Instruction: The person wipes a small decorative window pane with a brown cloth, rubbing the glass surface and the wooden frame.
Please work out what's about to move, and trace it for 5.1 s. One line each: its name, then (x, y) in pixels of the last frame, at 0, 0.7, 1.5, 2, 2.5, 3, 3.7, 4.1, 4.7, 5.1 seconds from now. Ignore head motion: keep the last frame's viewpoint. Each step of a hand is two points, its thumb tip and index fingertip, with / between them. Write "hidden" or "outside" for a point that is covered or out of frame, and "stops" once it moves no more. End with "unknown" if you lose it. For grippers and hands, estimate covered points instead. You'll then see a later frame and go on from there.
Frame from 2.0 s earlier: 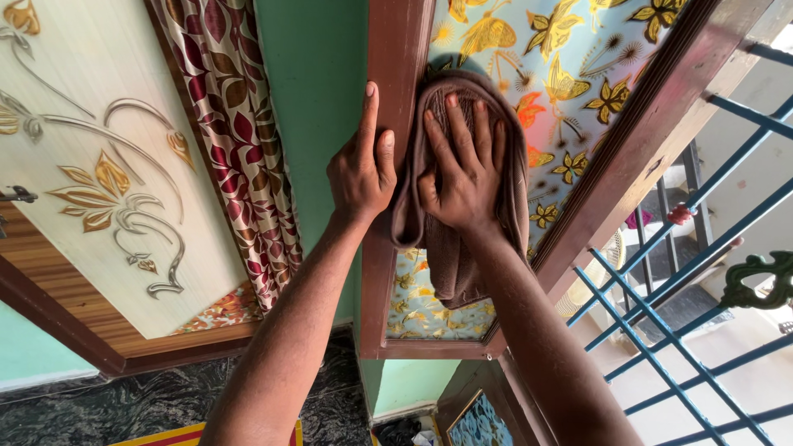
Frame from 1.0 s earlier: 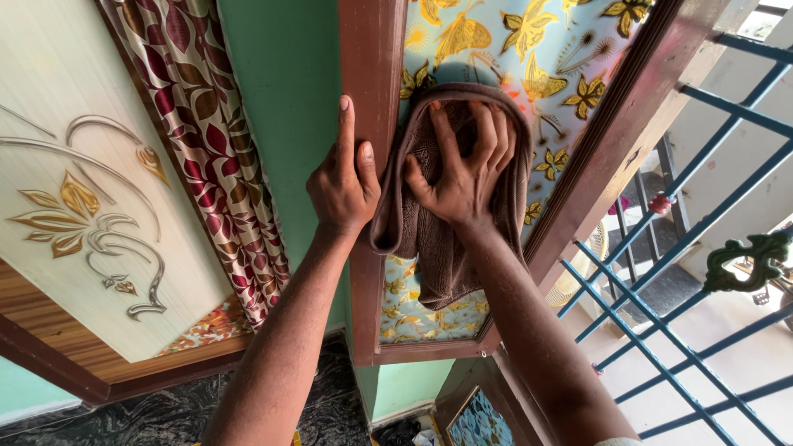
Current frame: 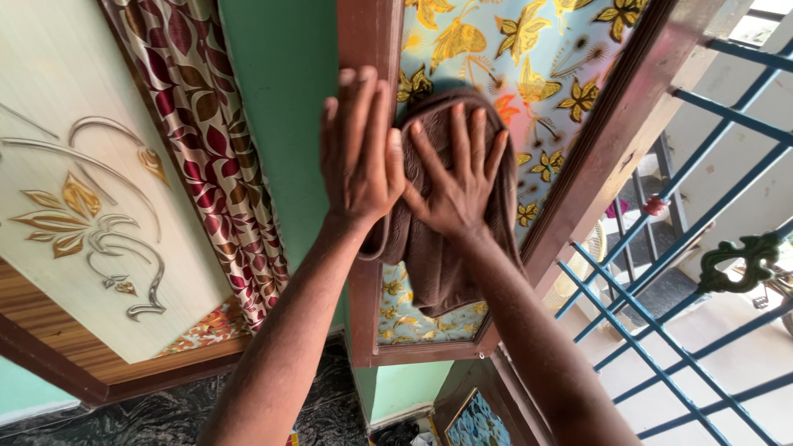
brown cloth: (444, 201) (508, 194) (481, 254) (464, 198) (445, 263) (452, 190) (431, 243) (484, 206) (461, 282) (479, 240)
left hand: (392, 132)/(378, 86) (440, 180)/(431, 126) (418, 168)/(401, 128) (396, 161)/(380, 109) (385, 156)/(386, 114) (387, 157)/(376, 110) (389, 161)/(383, 115) (389, 162)/(384, 119) (379, 211)/(372, 177) (381, 210)/(375, 178)
right hand: (398, 176)/(417, 125) (493, 157)/(519, 104) (449, 234)/(495, 187) (418, 168)/(441, 113) (411, 250)/(401, 219) (413, 156)/(417, 102) (394, 206)/(404, 166) (475, 153)/(505, 105) (444, 252)/(479, 219) (456, 202)/(489, 162)

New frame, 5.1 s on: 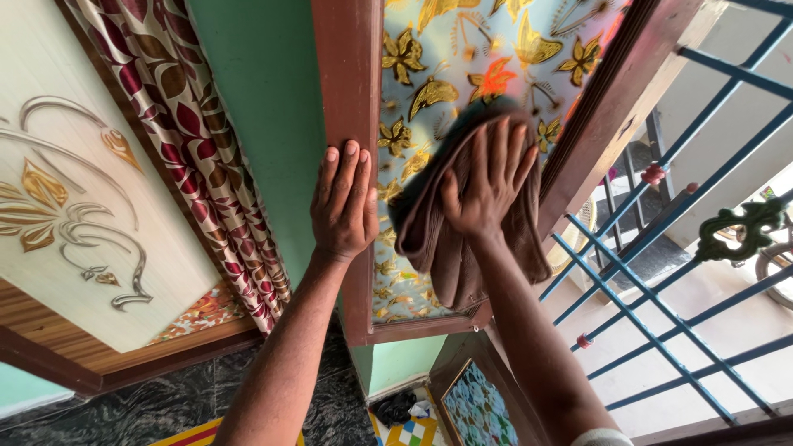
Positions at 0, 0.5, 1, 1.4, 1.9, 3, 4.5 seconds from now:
brown cloth: (473, 213) (432, 259) (430, 202) (419, 227) (424, 237) (410, 207) (434, 230)
left hand: (371, 188)/(363, 154) (374, 195)/(362, 157) (369, 195)/(362, 156) (372, 192)/(364, 156) (379, 195)/(359, 153) (463, 169)/(464, 135) (486, 192)/(483, 156)
right hand: (448, 174)/(481, 130) (406, 238)/(415, 207) (389, 175)/(390, 132) (386, 202)/(390, 165) (394, 215)/(399, 180) (517, 206)/(520, 191) (531, 194)/(538, 171)

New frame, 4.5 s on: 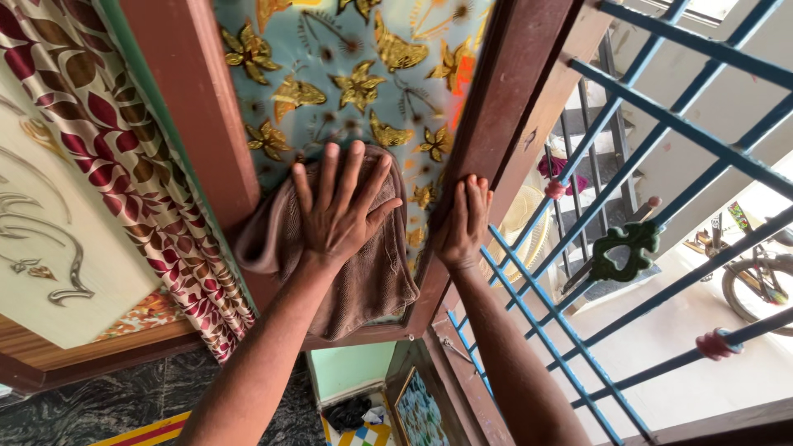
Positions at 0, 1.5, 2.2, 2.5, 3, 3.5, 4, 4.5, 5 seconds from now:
brown cloth: (335, 238) (383, 184) (383, 255) (380, 232) (397, 222) (384, 234) (357, 271) (328, 222) (334, 288)
left hand: (400, 200)/(386, 161) (446, 133)/(446, 89) (426, 222)/(421, 192) (431, 184)/(421, 145) (339, 180)/(365, 153) (236, 199)/(212, 161) (232, 204)/(214, 168) (254, 228)/(237, 177) (253, 215)/(242, 178)
right hand: (457, 204)/(463, 180) (445, 201)/(459, 179) (456, 202)/(460, 178) (458, 198)/(461, 175) (346, 199)/(379, 155) (364, 209)/(368, 174) (321, 256)/(344, 221) (286, 204)/(297, 163) (300, 279)/(302, 254)

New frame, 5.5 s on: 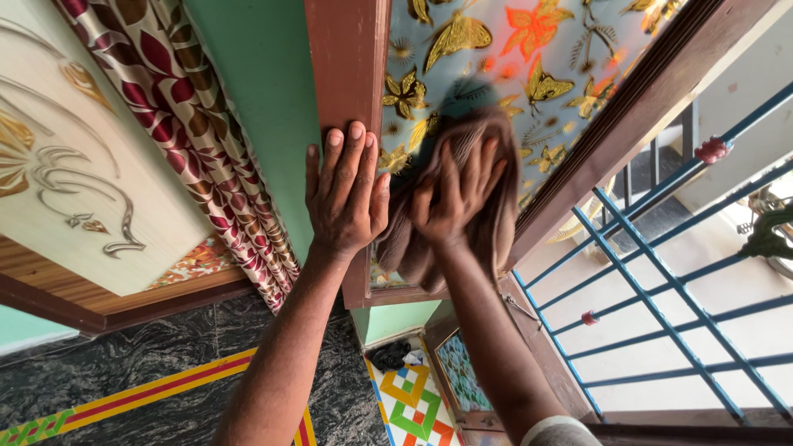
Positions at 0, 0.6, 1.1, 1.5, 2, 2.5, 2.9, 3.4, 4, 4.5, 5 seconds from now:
brown cloth: (452, 201) (440, 215) (423, 238) (456, 210) (490, 207) (474, 246) (465, 246) (445, 206) (422, 251) (416, 262) (412, 262)
left hand: (383, 178)/(369, 138) (380, 204)/(375, 155) (380, 190)/(377, 154) (381, 191)/(373, 154) (373, 204)/(359, 173) (381, 236)/(363, 200) (383, 240)/(370, 198) (382, 249)/(369, 200) (378, 265)/(361, 229) (367, 268)/(363, 234) (356, 265)/(359, 230)
right hand: (430, 181)/(445, 144) (399, 195)/(425, 162) (390, 220)/(402, 196) (431, 191)/(459, 154) (471, 188)/(514, 154) (449, 238)/(464, 209) (431, 246)/(433, 224) (410, 197)/(418, 166) (381, 246)/(383, 226) (381, 254)/(384, 236) (382, 252)/(392, 232)

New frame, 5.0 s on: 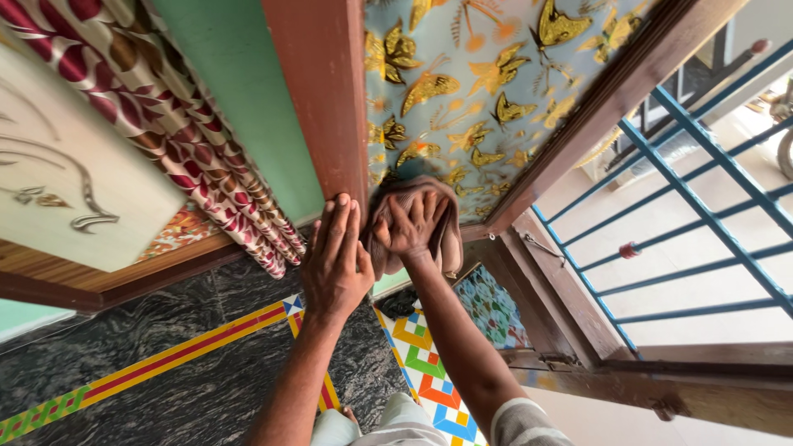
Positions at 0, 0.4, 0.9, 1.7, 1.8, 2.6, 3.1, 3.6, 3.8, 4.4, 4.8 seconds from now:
brown cloth: (415, 227) (458, 203) (418, 222) (470, 214) (464, 220) (405, 243) (386, 237) (385, 225) (383, 225) (425, 226) (449, 289)
left hand: (355, 241)/(354, 203) (354, 241)/(353, 203) (347, 247)/(351, 206) (356, 237)/(348, 204) (355, 237)/(349, 204) (360, 249)/(357, 206) (357, 261)/(358, 215) (366, 262)/(346, 223) (384, 259)/(347, 217) (406, 215)/(404, 220) (511, 200)/(513, 210)
right hand: (381, 218)/(390, 195) (441, 179)/(482, 148) (380, 216)/(397, 187) (456, 195)/(495, 173) (454, 204)/(491, 186) (404, 225)/(429, 224) (388, 230)/(388, 232) (398, 207)/(394, 208) (406, 196)/(401, 192) (444, 221)/(480, 174) (446, 279)/(505, 245)

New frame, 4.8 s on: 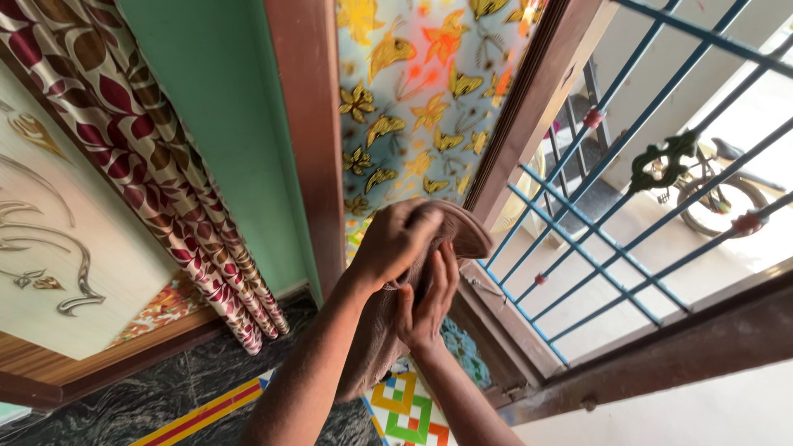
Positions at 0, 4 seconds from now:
brown cloth: (406, 285) outside
left hand: (432, 212)/(439, 223) outside
right hand: (405, 282)/(441, 251) outside

